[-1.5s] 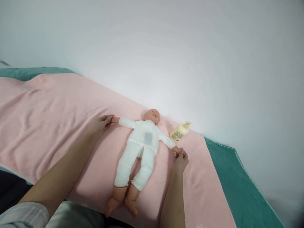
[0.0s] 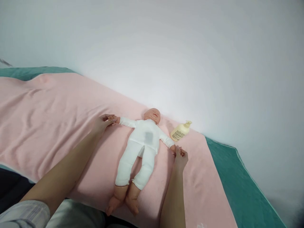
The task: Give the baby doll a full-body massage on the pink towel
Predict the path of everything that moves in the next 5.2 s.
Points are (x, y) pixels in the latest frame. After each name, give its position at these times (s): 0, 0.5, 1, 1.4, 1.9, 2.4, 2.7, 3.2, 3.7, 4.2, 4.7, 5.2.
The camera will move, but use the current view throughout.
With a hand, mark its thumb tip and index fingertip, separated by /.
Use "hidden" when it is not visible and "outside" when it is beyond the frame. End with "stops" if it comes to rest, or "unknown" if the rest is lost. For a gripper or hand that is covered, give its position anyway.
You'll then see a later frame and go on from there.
left hand: (116, 119)/(115, 116) (112, 116)/(113, 114) (111, 118)/(104, 111) (110, 153)/(109, 147) (112, 213)/(118, 202) (106, 196)/(113, 184) (125, 155)/(129, 145) (139, 127)/(140, 122) (118, 185)/(127, 177) (112, 204)/(122, 201) (129, 148)/(133, 138) (140, 129)/(140, 122)
right hand: (177, 145)/(179, 149) (182, 146)/(180, 146) (179, 145)/(181, 145) (178, 145)/(180, 146) (181, 145)/(181, 144) (179, 144)/(182, 139) (166, 144)/(169, 137) (154, 146)/(150, 138) (183, 147)/(179, 146) (183, 148)/(180, 147) (162, 145)/(164, 138) (156, 146)/(154, 138)

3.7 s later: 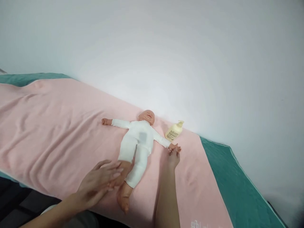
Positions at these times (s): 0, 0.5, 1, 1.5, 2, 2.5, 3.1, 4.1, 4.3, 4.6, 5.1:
left hand: (111, 182)/(119, 174) (105, 203)/(115, 199) (122, 146)/(126, 137) (132, 128)/(133, 122) (109, 173)/(115, 160) (101, 200)/(110, 190) (117, 155)/(120, 143) (110, 179)/(115, 165) (100, 197)/(108, 184) (100, 200)/(109, 191) (116, 164)/(119, 151)
right hand: (177, 145)/(173, 145) (177, 147)/(174, 146) (155, 144)/(157, 137) (150, 145)/(147, 138) (176, 144)/(174, 144) (174, 144)/(173, 144) (153, 144)/(152, 137) (171, 143)/(175, 141) (173, 145)/(175, 142) (173, 145)/(175, 143) (154, 142)/(158, 136)

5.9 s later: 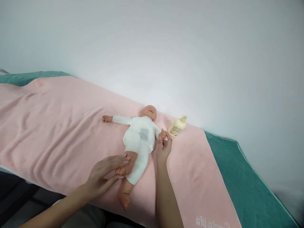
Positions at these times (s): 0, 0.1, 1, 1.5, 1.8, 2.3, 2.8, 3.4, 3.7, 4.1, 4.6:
left hand: (121, 173)/(126, 162) (114, 184)/(121, 173) (112, 175)/(117, 165) (130, 139)/(131, 131) (121, 155)/(124, 144) (103, 195)/(110, 182) (106, 178)/(112, 166) (130, 137)/(132, 129) (127, 145)/(130, 136) (109, 181)/(117, 171) (101, 194)/(110, 185)
right hand: (161, 138)/(165, 132) (166, 137)/(171, 132) (164, 138)/(169, 134) (150, 140)/(144, 135) (159, 137)/(163, 131) (178, 140)/(175, 141) (175, 138)/(178, 137) (150, 140)/(145, 134) (155, 139)/(156, 132) (178, 139)/(176, 140) (179, 140)/(176, 142)

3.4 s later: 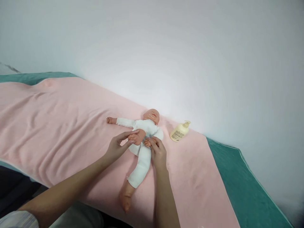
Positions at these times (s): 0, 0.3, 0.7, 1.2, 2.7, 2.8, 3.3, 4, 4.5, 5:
left hand: (134, 140)/(136, 132) (131, 148)/(134, 139) (112, 184)/(121, 174) (103, 197)/(113, 188) (105, 188)/(113, 183) (104, 195)/(113, 189) (86, 151)/(96, 141) (115, 113)/(112, 113) (121, 113)/(117, 109) (142, 133)/(144, 130)
right hand: (153, 144)/(148, 138) (158, 143)/(159, 136) (180, 145)/(178, 145) (181, 145)/(178, 147) (182, 146)/(179, 148) (184, 149)/(181, 150) (158, 191)/(162, 178) (123, 208)/(130, 195) (135, 205)/(143, 189) (154, 153)/(159, 142)

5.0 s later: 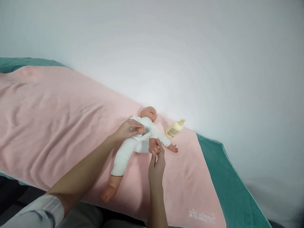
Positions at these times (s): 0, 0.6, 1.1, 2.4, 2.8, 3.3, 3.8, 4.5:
left hand: (142, 131)/(144, 128) (118, 108)/(117, 106) (112, 109)/(112, 111) (131, 117)/(126, 106) (113, 113)/(110, 111) (122, 112)/(118, 108) (142, 130)/(146, 130) (112, 109)/(112, 110)
right hand: (155, 150)/(159, 140) (152, 178)/(157, 164) (138, 202)/(145, 186) (155, 162)/(160, 152) (142, 192)/(148, 178) (139, 194)/(142, 181) (153, 154)/(157, 144) (144, 200)/(146, 186)

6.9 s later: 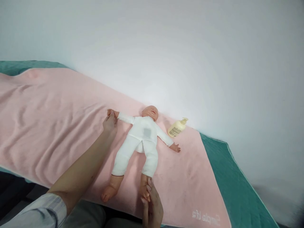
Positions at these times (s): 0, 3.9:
baby doll in white outfit: (143, 136) (156, 141)

